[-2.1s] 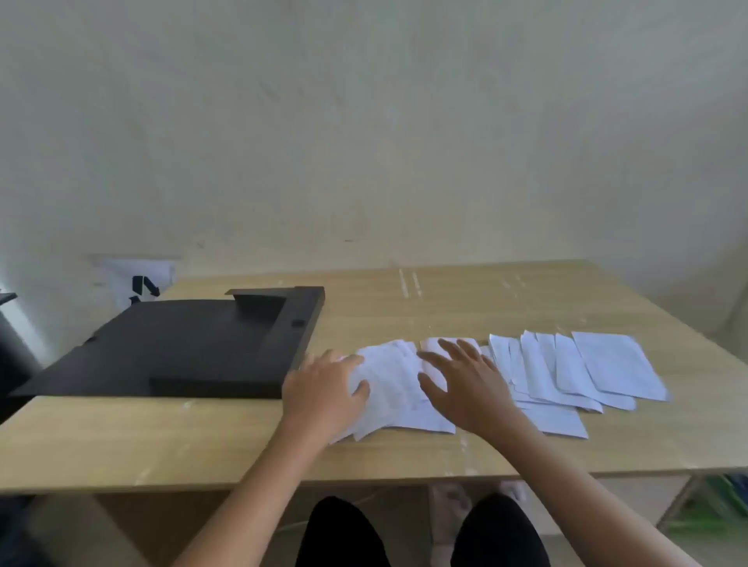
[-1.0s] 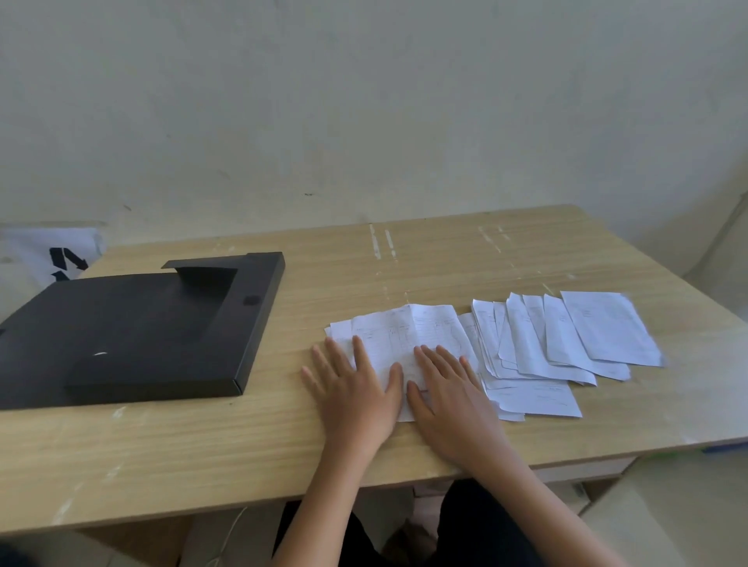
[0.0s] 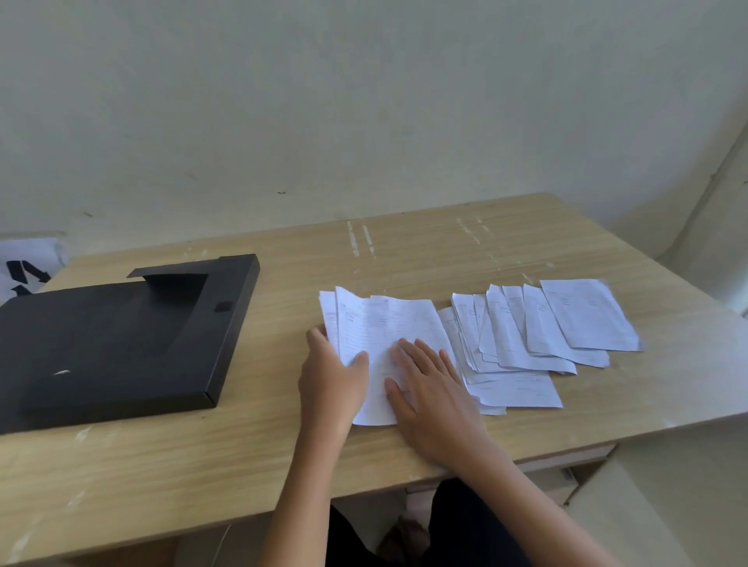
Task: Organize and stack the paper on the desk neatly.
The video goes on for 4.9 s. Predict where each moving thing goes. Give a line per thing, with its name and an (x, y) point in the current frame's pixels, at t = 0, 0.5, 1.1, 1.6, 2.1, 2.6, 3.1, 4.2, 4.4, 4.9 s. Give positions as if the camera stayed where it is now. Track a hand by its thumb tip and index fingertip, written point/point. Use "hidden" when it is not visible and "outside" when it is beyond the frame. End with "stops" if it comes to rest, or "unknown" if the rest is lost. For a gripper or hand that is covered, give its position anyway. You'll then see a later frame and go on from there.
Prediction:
stack of white paper slips: (450, 345) (420, 328) (477, 330) (489, 340) (486, 339) (504, 345) (502, 351) (495, 333) (493, 335) (487, 347)
left hand: (360, 350)/(336, 338) (338, 309)/(324, 299) (440, 313)/(415, 311) (383, 349)/(354, 344) (362, 338)/(359, 339) (457, 296)/(466, 306) (463, 338)/(449, 305) (499, 336)/(448, 332) (487, 341)/(455, 332) (487, 331)/(467, 335)
right hand: (391, 376)/(396, 339) (443, 337)/(430, 312) (494, 325)/(488, 306) (477, 359)/(468, 339) (480, 359)/(469, 337) (552, 321)/(537, 306) (538, 333)/(553, 307) (520, 340)/(520, 328) (524, 351)/(515, 330) (524, 357)/(523, 319)

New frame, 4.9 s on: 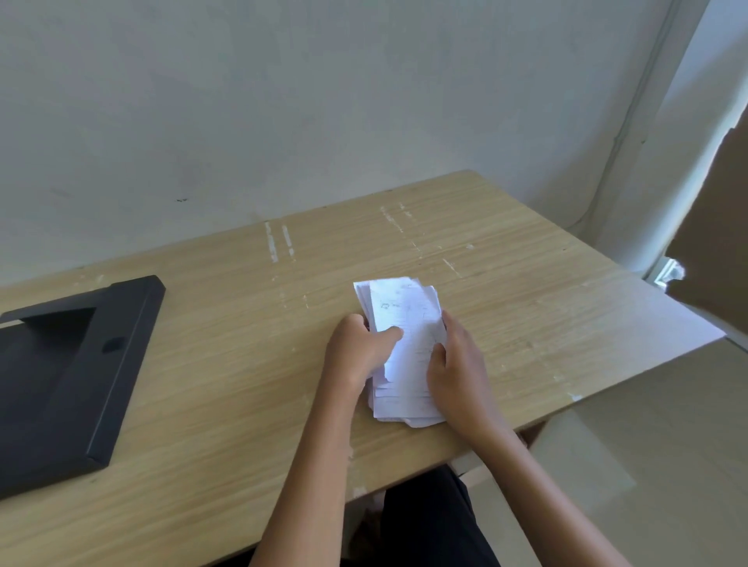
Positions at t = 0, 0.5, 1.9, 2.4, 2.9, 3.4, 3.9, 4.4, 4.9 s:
stack of white paper slips: (406, 347) (379, 333) (285, 353) (282, 344) (255, 298) (271, 308) (292, 307) (273, 315) (269, 318)
left hand: (402, 331)/(387, 336) (365, 330)/(346, 316) (258, 358)/(262, 342) (252, 318)/(263, 316) (240, 308)/(228, 290) (259, 330)/(248, 309) (289, 289)/(267, 258) (259, 288)/(237, 231) (257, 311)/(251, 295)
right hand: (442, 352)/(440, 312) (400, 325)/(423, 298) (370, 303)/(369, 303) (260, 287)/(265, 280) (266, 290)/(272, 275) (286, 323)/(288, 311) (282, 328)/(286, 316) (287, 322)/(288, 314) (298, 283)/(281, 290)

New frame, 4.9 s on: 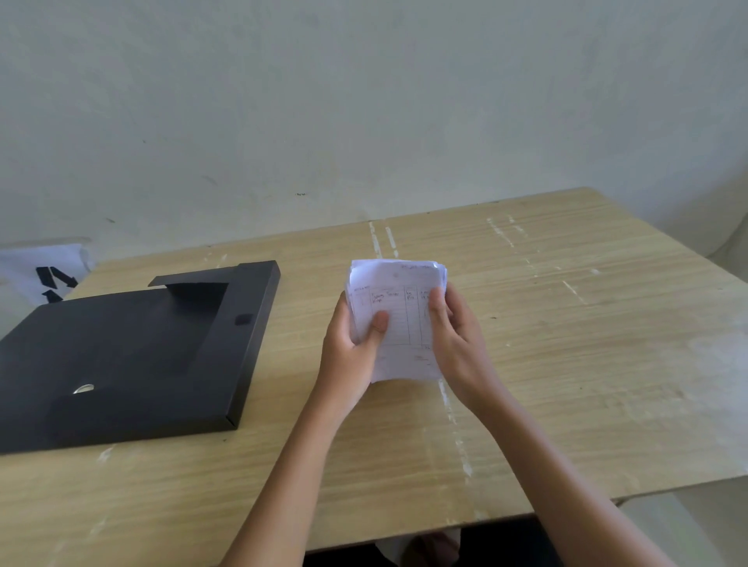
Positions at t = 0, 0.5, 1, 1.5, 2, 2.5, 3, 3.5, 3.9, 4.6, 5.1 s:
stack of white paper slips: (397, 318) (401, 308) (395, 308) (395, 322) (400, 308) (397, 323) (399, 325) (397, 324) (402, 319) (397, 322) (422, 320)
left hand: (386, 309)/(380, 292) (380, 297)/(374, 283) (379, 327)/(375, 313) (361, 314)/(364, 316) (370, 319)/(364, 306) (364, 332)/(355, 338) (369, 338)/(366, 329) (369, 334)/(363, 339) (368, 336)/(357, 332) (367, 335)/(348, 328) (429, 319)/(410, 282)
right hand: (435, 287)/(413, 292) (417, 298)/(412, 280) (409, 328)/(417, 311) (421, 302)/(449, 237) (429, 297)/(430, 308) (427, 327)/(429, 327) (427, 328)/(435, 320) (425, 324)/(442, 332) (427, 324)/(440, 321) (426, 337)/(437, 327) (430, 338)/(427, 316)

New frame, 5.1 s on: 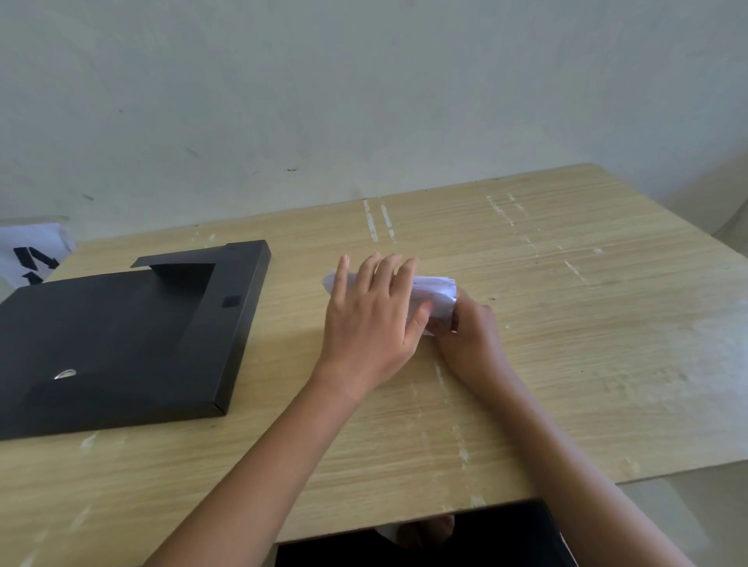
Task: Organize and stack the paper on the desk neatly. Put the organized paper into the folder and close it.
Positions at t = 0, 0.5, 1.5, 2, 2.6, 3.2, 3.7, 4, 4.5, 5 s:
stack of white paper slips: (418, 302) (413, 292) (375, 299) (102, 317) (148, 315) (162, 327) (123, 333) stops
black box folder: (124, 336) (124, 336) (124, 336) (124, 336) (124, 336) (124, 336) (124, 336) (124, 336) (124, 338) (148, 325)
left hand: (425, 300)/(406, 262) (391, 275)/(395, 272) (355, 309)/(358, 310) (104, 321)/(113, 320) (140, 316)/(130, 314) (168, 321)/(186, 326) (3, 407)/outside outside outside outside
right hand: (426, 320)/(423, 297) (435, 289)/(439, 282) (393, 305)/(388, 292) (224, 324)/(221, 318) (214, 360)/(211, 337) (215, 357)/(205, 336) (69, 417)/(70, 376) (116, 402)/(88, 371) (121, 400)/(93, 372) (205, 324)/(225, 285)

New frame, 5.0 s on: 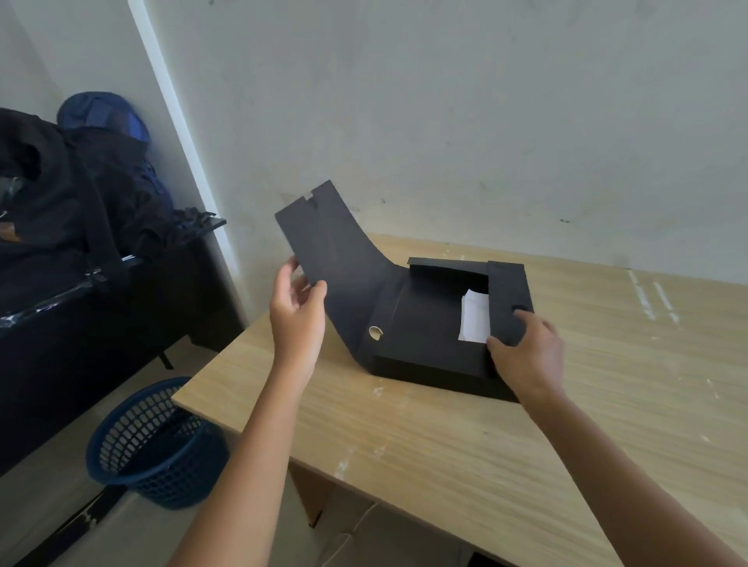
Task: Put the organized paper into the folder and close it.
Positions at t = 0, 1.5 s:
black box folder: (421, 316) (500, 331)
left hand: (320, 284)/(307, 255) (508, 392)/(505, 340)
right hand: (494, 337)/(517, 310) (518, 372)/(531, 344)

